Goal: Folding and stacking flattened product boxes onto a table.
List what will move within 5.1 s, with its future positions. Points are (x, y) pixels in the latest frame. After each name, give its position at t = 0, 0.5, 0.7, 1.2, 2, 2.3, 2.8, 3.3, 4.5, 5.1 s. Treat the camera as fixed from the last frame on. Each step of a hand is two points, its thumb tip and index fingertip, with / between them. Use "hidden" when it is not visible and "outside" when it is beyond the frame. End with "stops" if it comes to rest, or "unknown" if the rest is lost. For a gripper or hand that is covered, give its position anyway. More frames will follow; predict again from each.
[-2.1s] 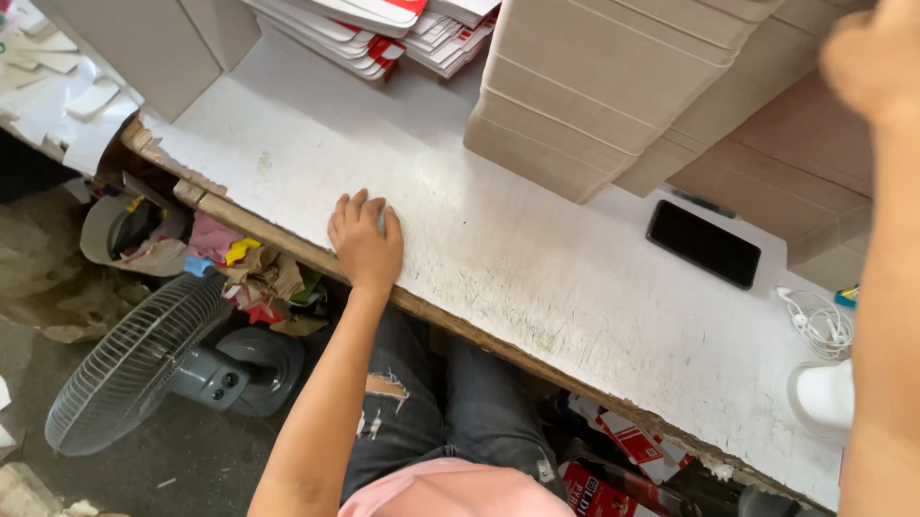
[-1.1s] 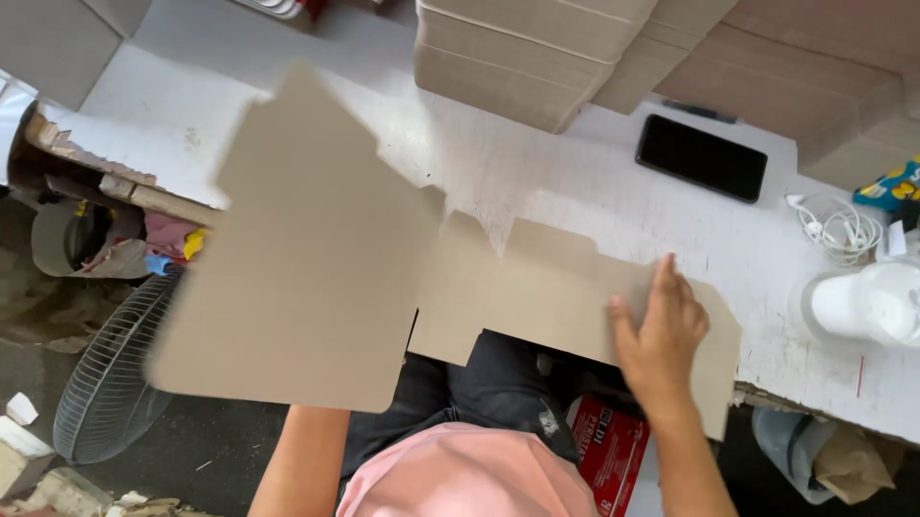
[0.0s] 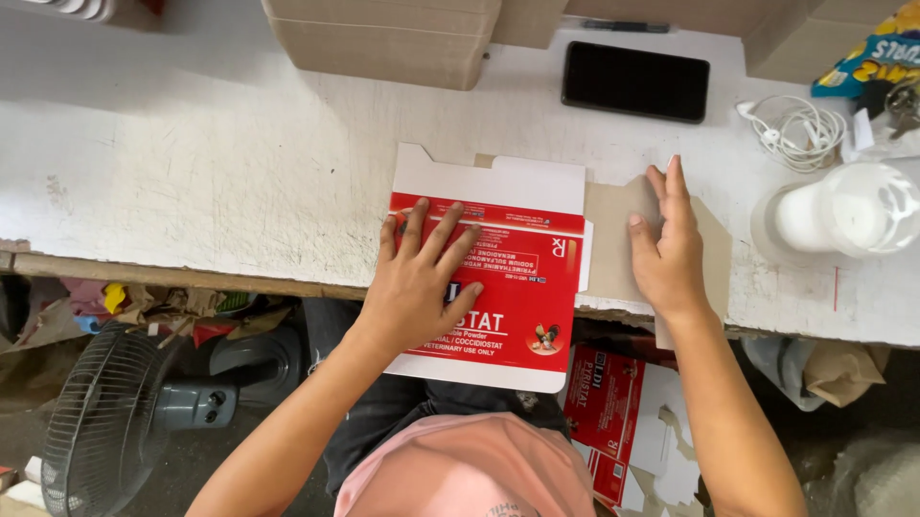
red and white flattened Pyristat box: (506, 273) (498, 280) (498, 280) (500, 269) (498, 269) (499, 272) (495, 277) (496, 279) (496, 272) (481, 268)
left hand: (475, 287)/(472, 227) (486, 316)/(474, 279) (506, 401)/(485, 300) (489, 395)/(484, 308) (495, 395)/(485, 308) (495, 398)/(482, 311) (494, 400)/(479, 314) (495, 398)/(479, 313) (450, 307)/(422, 244) (586, 318)/(577, 265)
right hand: (638, 219)/(686, 156) (792, 257)/(849, 234) (784, 251)/(839, 234) (811, 264)/(843, 246) (898, 269)/(896, 234) (665, 269)/(654, 246) (600, 249)/(589, 236) (615, 314)/(597, 294) (592, 286)/(617, 235) (649, 119)/outside

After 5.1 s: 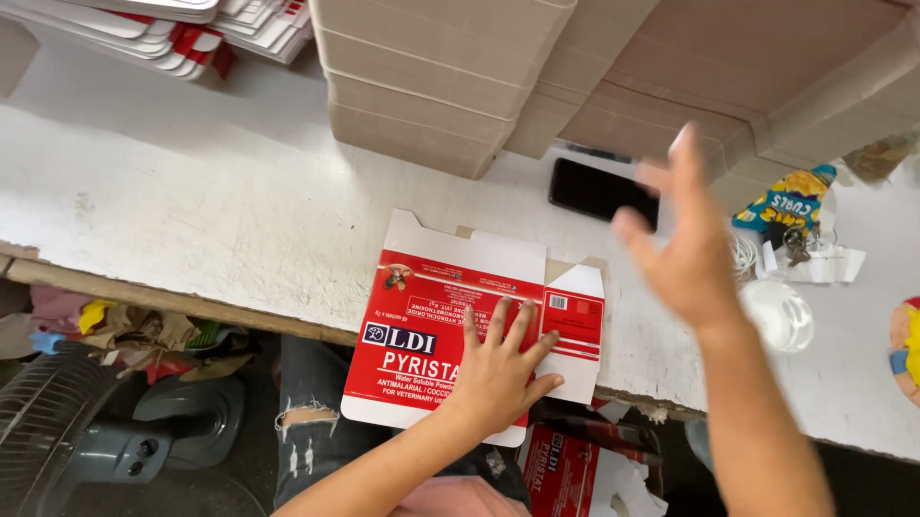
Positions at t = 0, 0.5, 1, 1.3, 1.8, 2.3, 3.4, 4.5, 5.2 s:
red and white flattened Pyristat box: (467, 327) (461, 328) (463, 321) (420, 383) (504, 382) (508, 383) hidden hidden hidden
red and white flattened Pyristat box: hidden hidden outside (364, 286) (419, 301) (464, 309) (476, 325) stops
left hand: (560, 380)/(553, 332) (547, 378)/(545, 334) (539, 367)/(546, 328) (522, 369)/(525, 346) (477, 351)/(476, 327) (416, 322)/(413, 262) (448, 440)/(450, 356) (452, 436)/(448, 359) (423, 353)/(424, 296)

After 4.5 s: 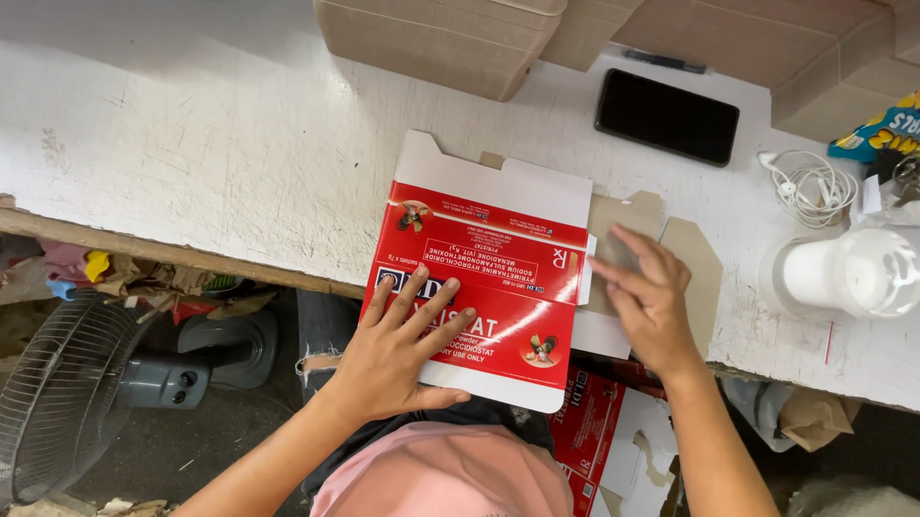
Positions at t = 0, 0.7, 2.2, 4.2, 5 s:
red and white flattened Pyristat box: (503, 273) (503, 275) (502, 275) (497, 275) (528, 355)
left hand: (470, 396)/(467, 312) (439, 304)/(440, 241) (450, 299)/(434, 231) (584, 311)/(591, 255) (558, 284)/(553, 264)
right hand: (612, 285)/(591, 265) (683, 295)/(728, 234) (603, 280)/(647, 228) unknown

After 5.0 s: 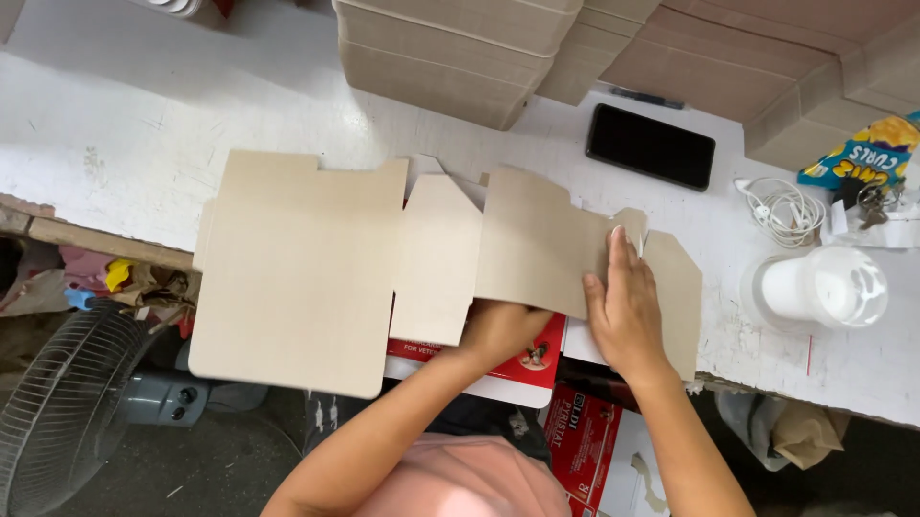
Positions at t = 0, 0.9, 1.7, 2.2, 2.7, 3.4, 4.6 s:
red and white flattened Pyristat box: (438, 266) (506, 281) (497, 281) (500, 286) stops
left hand: (557, 295)/(552, 277) (457, 282)/(454, 234) (468, 410)/(485, 318) (476, 406)/(484, 324) (477, 406)/(484, 326) (476, 389)/(479, 308) (457, 296)/(442, 235)
right hand: (588, 276)/(622, 230) (595, 274)/(649, 225) (582, 279)/(645, 225) (605, 282)/(605, 246) (602, 279)/(588, 250) (682, 309)/(692, 274) (594, 299)/(628, 251)

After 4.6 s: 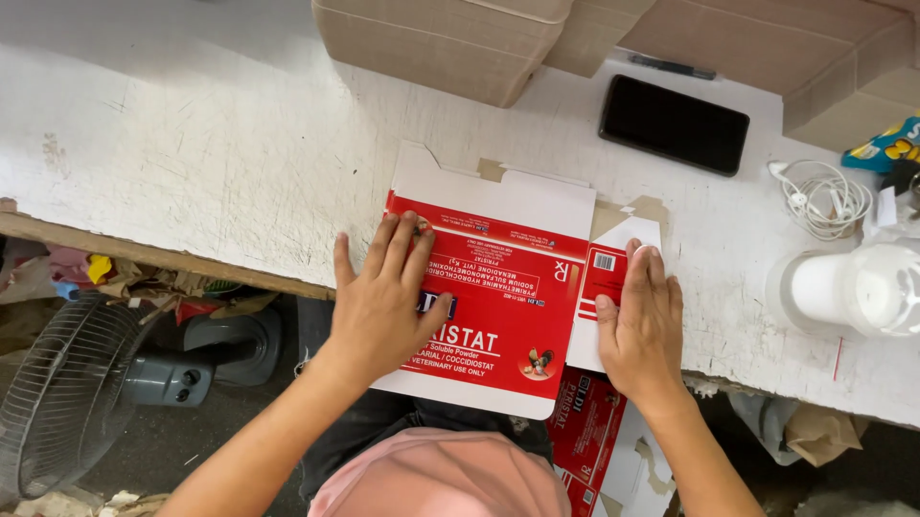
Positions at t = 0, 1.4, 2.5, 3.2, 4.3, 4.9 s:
red and white flattened Pyristat box: (503, 284) (501, 287) (519, 357) hidden hidden hidden
red and white flattened Pyristat box: hidden hidden (449, 248) (513, 289) (503, 300) (500, 299)
left hand: (451, 298)/(434, 230) (589, 329)/(598, 276) (481, 299)/(477, 268) (461, 294)/(457, 240) (483, 430)/(486, 327) (486, 434)/(482, 335)

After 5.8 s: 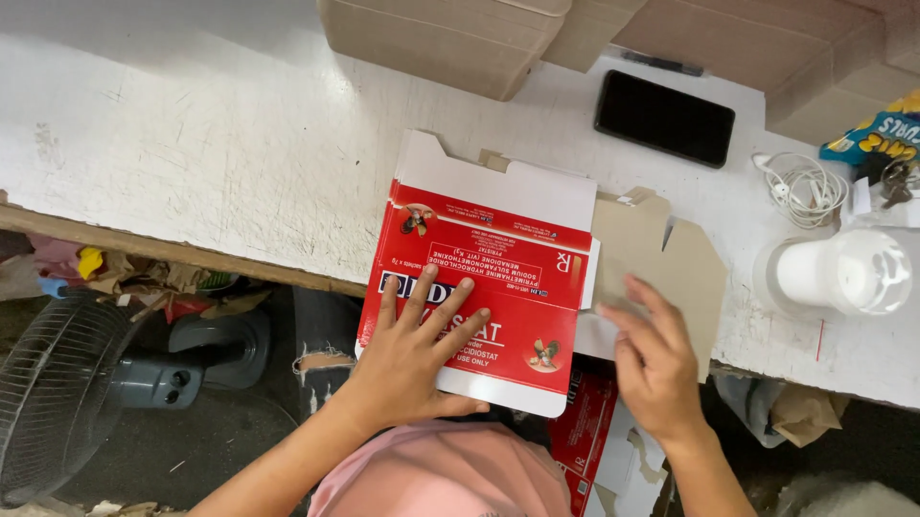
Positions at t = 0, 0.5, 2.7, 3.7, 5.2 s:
red and white flattened Pyristat box: (499, 276) (498, 272) (497, 273) (512, 351) hidden
red and white flattened Pyristat box: hidden hidden outside (458, 250) (509, 287)
left hand: (487, 409)/(483, 313) (440, 296)/(419, 228) (582, 314)/(587, 256) (489, 292)/(488, 265) (458, 282)/(455, 229)
right hand: (627, 334)/(611, 306) (684, 302)/(718, 245) unknown

